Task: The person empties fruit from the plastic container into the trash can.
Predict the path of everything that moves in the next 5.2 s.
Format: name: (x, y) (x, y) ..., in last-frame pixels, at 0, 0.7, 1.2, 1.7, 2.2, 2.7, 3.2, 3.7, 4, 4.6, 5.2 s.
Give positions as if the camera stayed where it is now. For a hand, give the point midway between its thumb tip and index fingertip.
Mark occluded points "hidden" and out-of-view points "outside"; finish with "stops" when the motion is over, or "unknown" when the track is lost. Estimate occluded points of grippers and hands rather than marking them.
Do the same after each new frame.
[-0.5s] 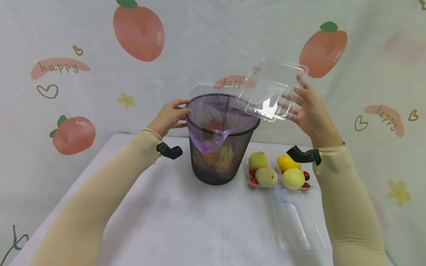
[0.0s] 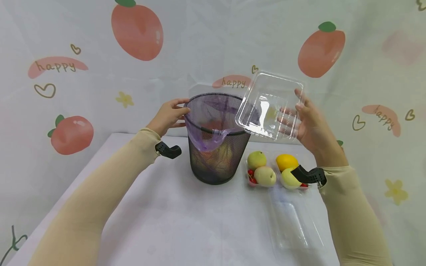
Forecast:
clear plastic container: (270, 106) (264, 138) (264, 166) (251, 189) (241, 200) (233, 214) (233, 216) (234, 218) (234, 220) stops
right hand: (294, 94) (286, 127) (281, 150) (266, 169) (252, 181) (241, 191) (241, 193) (242, 196) (244, 199) (243, 207) (243, 208)

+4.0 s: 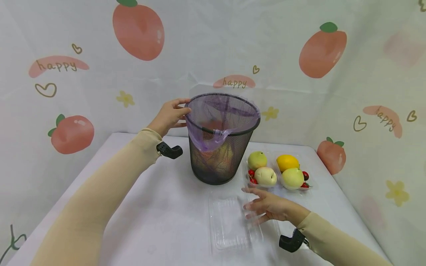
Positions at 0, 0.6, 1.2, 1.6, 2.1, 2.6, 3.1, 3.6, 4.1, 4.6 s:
right hand: (244, 200) (244, 207) (244, 209) (246, 206) (250, 196) (253, 189) (265, 173) (291, 153) (314, 152) (315, 160)

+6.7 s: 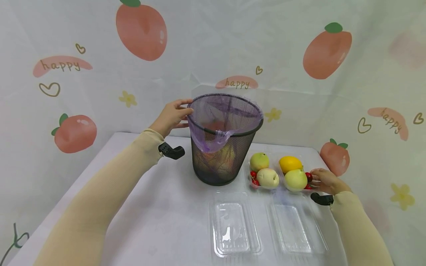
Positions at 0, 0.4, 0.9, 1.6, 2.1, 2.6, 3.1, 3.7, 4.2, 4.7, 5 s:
clear plastic container: (298, 177) (298, 176) (300, 175) (310, 166) (312, 156) (311, 145) (307, 132) (302, 114) (289, 108) (277, 99) (268, 95)
yellow lemon: (291, 165) (292, 164) (293, 163) (306, 155) (309, 146) (308, 134) (303, 118) (297, 99) (284, 93) (273, 83) (265, 78)
pale green pear: (296, 180) (296, 180) (298, 179) (305, 169) (306, 156) (304, 144) (299, 131) (293, 111) (280, 107) (268, 99) (259, 95)
dark red cherry: (309, 177) (310, 176) (311, 175) (322, 170) (323, 160) (323, 148) (320, 135) (315, 115) (303, 109) (291, 99) (282, 94)
red cherry: (308, 187) (310, 186) (312, 185) (319, 178) (317, 169) (316, 158) (312, 146) (307, 129) (296, 123) (285, 114) (276, 109)
right hand: (310, 174) (310, 172) (310, 167) (320, 161) (329, 152) (327, 142) (327, 125) (321, 105) (309, 96) (296, 82) (287, 78)

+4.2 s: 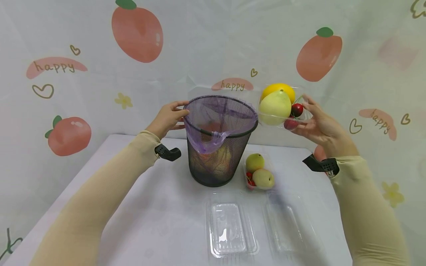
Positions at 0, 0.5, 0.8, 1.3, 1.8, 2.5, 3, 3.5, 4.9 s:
clear plastic container: (283, 109) (272, 101) (263, 96) (254, 94) (250, 93) (246, 91) (245, 90) (243, 89) (239, 86)
yellow lemon: (278, 95) (268, 85) (260, 80) (252, 80) (249, 81) (246, 81) (245, 83) (241, 84) (235, 86)
pale green pear: (275, 108) (263, 100) (254, 96) (244, 98) (240, 100) (238, 103) (238, 104) (236, 106) (234, 110)
dark red cherry: (297, 110) (285, 100) (276, 96) (265, 94) (259, 95) (255, 96) (253, 97) (249, 98) (243, 101)
red cherry: (290, 124) (280, 115) (271, 110) (261, 109) (257, 109) (255, 108) (254, 108) stops
right hand: (302, 97) (290, 84) (281, 80) (270, 78) (265, 77) (259, 77) (257, 78) (253, 79) (243, 82)

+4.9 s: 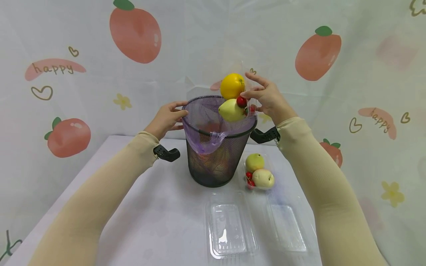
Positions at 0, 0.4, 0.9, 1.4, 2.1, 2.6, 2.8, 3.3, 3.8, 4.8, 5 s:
clear plastic container: (238, 86) (237, 86) (239, 80) (248, 79) (253, 87) (257, 88) (260, 90) (271, 93) (286, 103) (300, 133) (301, 138)
yellow lemon: (233, 86) (232, 102) (204, 138) stops
pale green pear: (233, 110) (207, 138) (221, 150) stops
dark red cherry: (242, 101) (226, 124) hidden hidden hidden hidden hidden hidden hidden hidden hidden
red cherry: (250, 110) (242, 115) hidden hidden hidden hidden hidden hidden hidden hidden hidden
right hand: (241, 82) (244, 82) (248, 76) (260, 72) (269, 75) (274, 77) (276, 78) (287, 82) (304, 93) (318, 129) (318, 134)

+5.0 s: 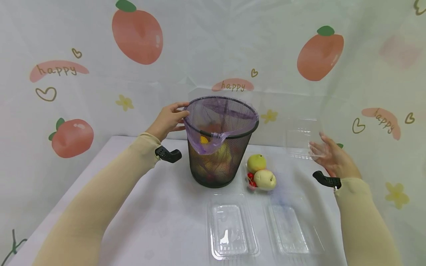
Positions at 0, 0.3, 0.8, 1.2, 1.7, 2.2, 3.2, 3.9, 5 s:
clear plastic container: (304, 139) (305, 148) (301, 163) (299, 170) (299, 174) (300, 177) (304, 179) stops
right hand: (320, 135) (320, 145) (316, 158) (315, 162) (315, 164) (318, 167) (321, 173) (323, 175) (324, 176)

